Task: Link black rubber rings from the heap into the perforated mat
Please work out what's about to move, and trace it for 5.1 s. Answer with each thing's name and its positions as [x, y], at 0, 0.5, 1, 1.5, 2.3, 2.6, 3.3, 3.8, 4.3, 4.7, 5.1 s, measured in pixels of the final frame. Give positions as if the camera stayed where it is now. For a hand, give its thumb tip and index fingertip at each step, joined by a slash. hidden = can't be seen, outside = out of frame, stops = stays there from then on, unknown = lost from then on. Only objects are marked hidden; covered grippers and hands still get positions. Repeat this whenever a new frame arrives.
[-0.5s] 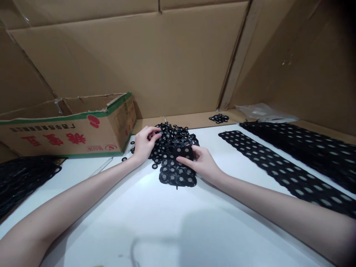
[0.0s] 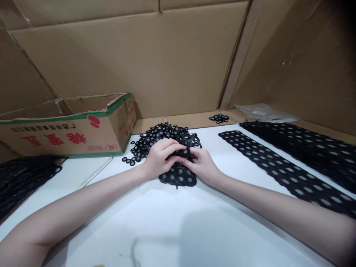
black perforated rubber mat: [179, 168] [180, 166] [180, 165] [181, 161] [181, 157] [180, 158] [178, 160] [177, 159] [176, 160] [181, 162] [182, 162]
left hand: [183, 157]/[187, 150] [179, 150]/[184, 153] [162, 128]/[165, 132] [161, 135]/[166, 130] [172, 150]/[175, 149] [168, 151]/[173, 153] [174, 147]/[171, 149] [170, 137]/[167, 138] [158, 131]/[160, 131] [175, 148]/[181, 141] [181, 154]/[186, 150]
right hand: [177, 157]/[186, 162] [177, 156]/[189, 168] [177, 159]/[180, 165] [183, 149]/[183, 151] [178, 156]/[182, 153] [177, 157]/[180, 153] [177, 156]/[183, 158] [176, 156]/[184, 158] [176, 160]/[182, 158] [178, 156]/[187, 161] [178, 157]/[187, 164]

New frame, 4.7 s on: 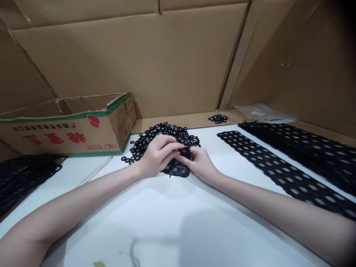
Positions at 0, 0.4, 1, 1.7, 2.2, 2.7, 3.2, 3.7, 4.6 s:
black perforated rubber mat: [179, 161] [179, 161] [177, 160] [177, 160] [177, 161] [176, 160] [175, 160] [179, 158] [180, 150]
left hand: [173, 147]/[179, 140] [179, 154]/[184, 150] [178, 147]/[182, 152] [182, 152]/[186, 154] [180, 151]/[185, 150] [179, 146]/[181, 152] [171, 138]/[174, 140] [156, 124]/[159, 126] [175, 154]/[178, 143]
right hand: [176, 156]/[185, 160] [176, 156]/[185, 164] [179, 158]/[183, 169] [178, 157]/[184, 168] [178, 155]/[188, 165] [178, 158]/[190, 165] [179, 156]/[187, 163] [181, 155]/[180, 160] [185, 146]/[185, 143]

